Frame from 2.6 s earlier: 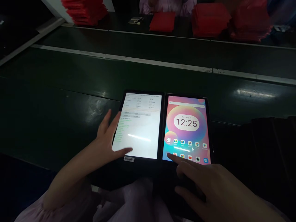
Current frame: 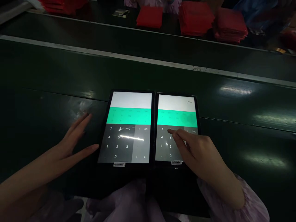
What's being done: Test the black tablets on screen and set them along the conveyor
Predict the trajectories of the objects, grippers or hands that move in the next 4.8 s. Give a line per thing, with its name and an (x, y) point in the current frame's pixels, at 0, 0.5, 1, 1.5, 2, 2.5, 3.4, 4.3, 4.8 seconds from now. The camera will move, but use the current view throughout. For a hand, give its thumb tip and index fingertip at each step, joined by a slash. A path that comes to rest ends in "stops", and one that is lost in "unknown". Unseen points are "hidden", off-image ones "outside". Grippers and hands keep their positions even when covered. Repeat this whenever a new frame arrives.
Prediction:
right hand: (173, 134)/(165, 135) (200, 119)/(204, 138) (197, 118)/(198, 135) (167, 122)/(160, 119) (141, 115)/(140, 116) (125, 124)/(120, 126) (141, 115)/(139, 120) (186, 103)/(187, 123) (189, 108)/(185, 125)

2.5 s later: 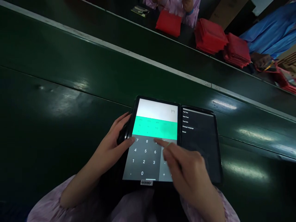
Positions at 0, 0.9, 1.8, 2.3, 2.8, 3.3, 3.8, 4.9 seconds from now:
black tablet with barcode sticker: (153, 140) (153, 140) (158, 145) (159, 146) (160, 145) (157, 144) hidden (160, 145)
left hand: (136, 133)/(134, 115) (136, 132)/(132, 114) (140, 113)/(137, 100) (140, 111)/(137, 99) (138, 110)/(137, 101) (136, 114)/(137, 101) unknown
right hand: (165, 145)/(151, 142) (179, 135)/(168, 137) (232, 133)/(223, 149) (231, 137)/(220, 150) (198, 144)/(182, 139) (218, 138)/(207, 148) (225, 129)/(218, 139) (219, 133)/(209, 147)

